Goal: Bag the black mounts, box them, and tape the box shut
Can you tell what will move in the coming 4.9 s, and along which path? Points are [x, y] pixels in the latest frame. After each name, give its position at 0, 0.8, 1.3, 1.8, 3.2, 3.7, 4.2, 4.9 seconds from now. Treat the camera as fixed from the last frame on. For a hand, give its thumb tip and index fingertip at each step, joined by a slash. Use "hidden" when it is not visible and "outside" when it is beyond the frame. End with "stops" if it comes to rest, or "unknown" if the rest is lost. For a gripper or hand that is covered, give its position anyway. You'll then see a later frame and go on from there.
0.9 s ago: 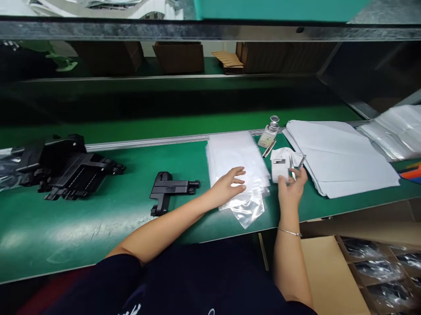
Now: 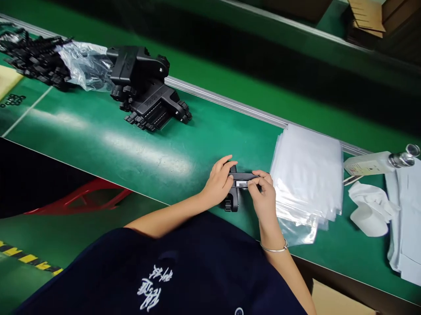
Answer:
black T-shaped mount: [238, 180] [236, 180] [236, 181] [238, 182] [321, 232] [335, 248] [319, 222] [305, 225]
small black-and-white label: [241, 184] [240, 184] [242, 184] [243, 185] [309, 238] [310, 235] [311, 231] [299, 239]
clear plastic bag: hidden hidden hidden hidden [327, 175] [315, 172] [233, 154] [234, 158]
left hand: [230, 176]/[237, 164] [230, 176]/[238, 164] [231, 187]/[240, 180] [230, 198]/[238, 188] [315, 195]/[317, 189] [295, 165]/[287, 166] [245, 181]/[252, 164] [243, 203]/[255, 187]
right hand: [250, 182]/[249, 187] [249, 182]/[248, 188] [248, 182]/[248, 188] [252, 190]/[252, 174] [312, 255]/[313, 229] [320, 265]/[320, 240] [311, 247]/[311, 224] [302, 252]/[299, 222]

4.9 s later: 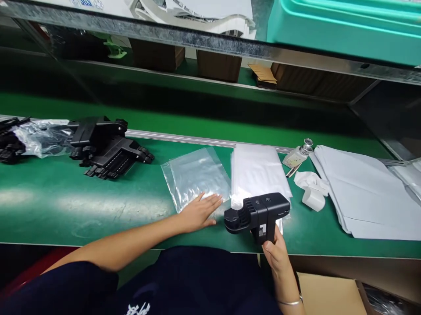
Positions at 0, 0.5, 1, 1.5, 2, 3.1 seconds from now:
black T-shaped mount: [262, 216] [262, 217] [257, 209] [229, 219] [214, 214] [221, 202]
small black-and-white label: [262, 230] [268, 226] [252, 223] [235, 220] [219, 212] hidden
clear plastic bag: [196, 179] [191, 181] [186, 180] [192, 185] [192, 182] [199, 180]
clear plastic bag: hidden hidden [189, 178] [184, 186] stops
left hand: [214, 218]/[222, 200] [206, 193]/[208, 197] [199, 193]/[199, 199] [203, 199]/[203, 204] [196, 197]/[203, 195] [207, 204]/[215, 201]
right hand: [264, 240]/[261, 216] [270, 239]/[260, 224] [269, 223]/[255, 218] [248, 231]/[238, 222] [232, 219]/[228, 224] [226, 212]/[226, 205]

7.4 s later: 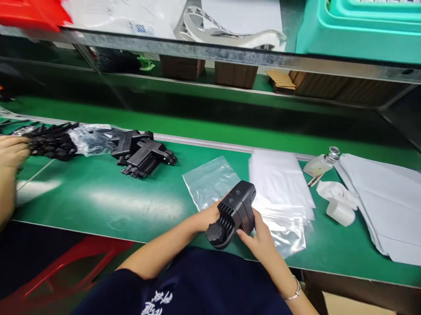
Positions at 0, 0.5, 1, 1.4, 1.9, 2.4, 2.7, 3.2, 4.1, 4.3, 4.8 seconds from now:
black T-shaped mount: [236, 213] [254, 214] [239, 209] [237, 208] [240, 210] [249, 212] [250, 215] [238, 211] [235, 210] [236, 207] [236, 205]
left hand: [236, 216]/[240, 203] [250, 228]/[255, 201] [230, 206]/[229, 192] [227, 202]/[228, 193] [228, 203]/[230, 192] [238, 225]/[239, 199] [242, 226]/[243, 202] [230, 208]/[228, 193] [226, 201]/[224, 191] [227, 197]/[225, 188] [223, 185]/[226, 186]
right hand: [239, 228]/[244, 206] [248, 224]/[255, 211] [271, 213]/[261, 214] [269, 216]/[263, 213] [266, 224]/[266, 207] [262, 225]/[265, 207] [260, 228]/[259, 209] [273, 217]/[266, 214] [269, 215]/[265, 207] [270, 212]/[268, 201] [261, 212]/[258, 204]

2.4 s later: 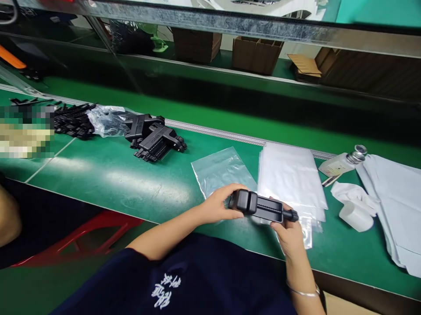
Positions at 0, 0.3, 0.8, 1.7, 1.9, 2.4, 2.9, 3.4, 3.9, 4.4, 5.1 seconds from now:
black T-shaped mount: [257, 207] [257, 209] [247, 204] [245, 203] [246, 200] [246, 199] [249, 195] [239, 182] [262, 196] [259, 209] [256, 207]
left hand: [245, 218]/[248, 192] [249, 220]/[252, 196] [238, 201]/[237, 185] [235, 194]/[233, 183] [236, 189]/[234, 180] [232, 176]/[235, 178] [239, 178]/[240, 178] [223, 161]/[235, 169] [257, 203]/[261, 171] [258, 191]/[262, 179] [240, 192]/[247, 189]
right hand: [269, 221]/[274, 203] [267, 223]/[267, 205] [283, 214]/[274, 211] [278, 212]/[274, 203] [280, 210]/[278, 198] [269, 208]/[267, 199] [276, 203]/[273, 199] [236, 213]/[234, 213] [277, 198]/[268, 194] [266, 220]/[264, 202] [282, 218]/[280, 206]

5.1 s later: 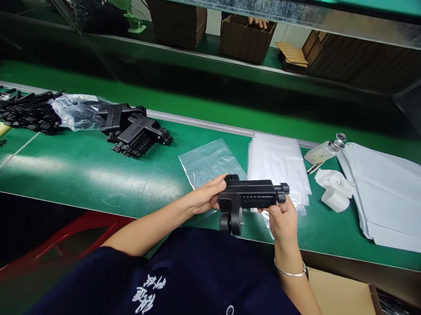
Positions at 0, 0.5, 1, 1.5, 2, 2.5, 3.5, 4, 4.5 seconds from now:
black T-shaped mount: [245, 196] [233, 196] [213, 179] [218, 178] [218, 178] [218, 178] [217, 186] [212, 183] [212, 183]
white label backing strip: [335, 199] [335, 199] [335, 200] [290, 187] [265, 213] [272, 172] [364, 213] stops
small black-and-white label: hidden hidden hidden [300, 182] [291, 209] [298, 218] [222, 184] [221, 187] [221, 188]
left hand: [228, 182]/[236, 180] [228, 170]/[239, 184] [213, 162]/[211, 159] [262, 187]/[260, 181] [300, 213]/[286, 210] [279, 203]/[285, 195] [209, 181]/[211, 169] stops
right hand: [270, 205]/[268, 194] [239, 215]/[251, 200] [336, 202]/[338, 196] [308, 203]/[311, 191] [290, 209]/[288, 211] [309, 219]/[305, 220] [230, 182]/[230, 187] [227, 184]/[227, 188] [227, 184]/[227, 188]

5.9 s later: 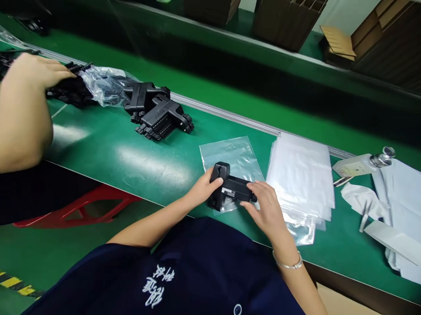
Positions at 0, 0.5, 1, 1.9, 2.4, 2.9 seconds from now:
black T-shaped mount: [230, 187] [276, 206] [322, 221] [315, 222] [237, 212] [255, 216]
small black-and-white label: [228, 192] [271, 214] [311, 218] [309, 213] [237, 220] hidden
clear plastic bag: [232, 166] [232, 166] [228, 159] [225, 146] [222, 147] [223, 151]
left hand: [220, 177]/[221, 167] [254, 190]/[260, 172] [240, 193]/[248, 177] [228, 170]/[229, 172] [224, 170]/[223, 172] [228, 177]/[224, 177]
right hand: [243, 203]/[246, 185] [278, 225]/[273, 206] [321, 236]/[296, 224] [317, 233]/[293, 228] [251, 225]/[244, 199] [265, 231]/[256, 206]

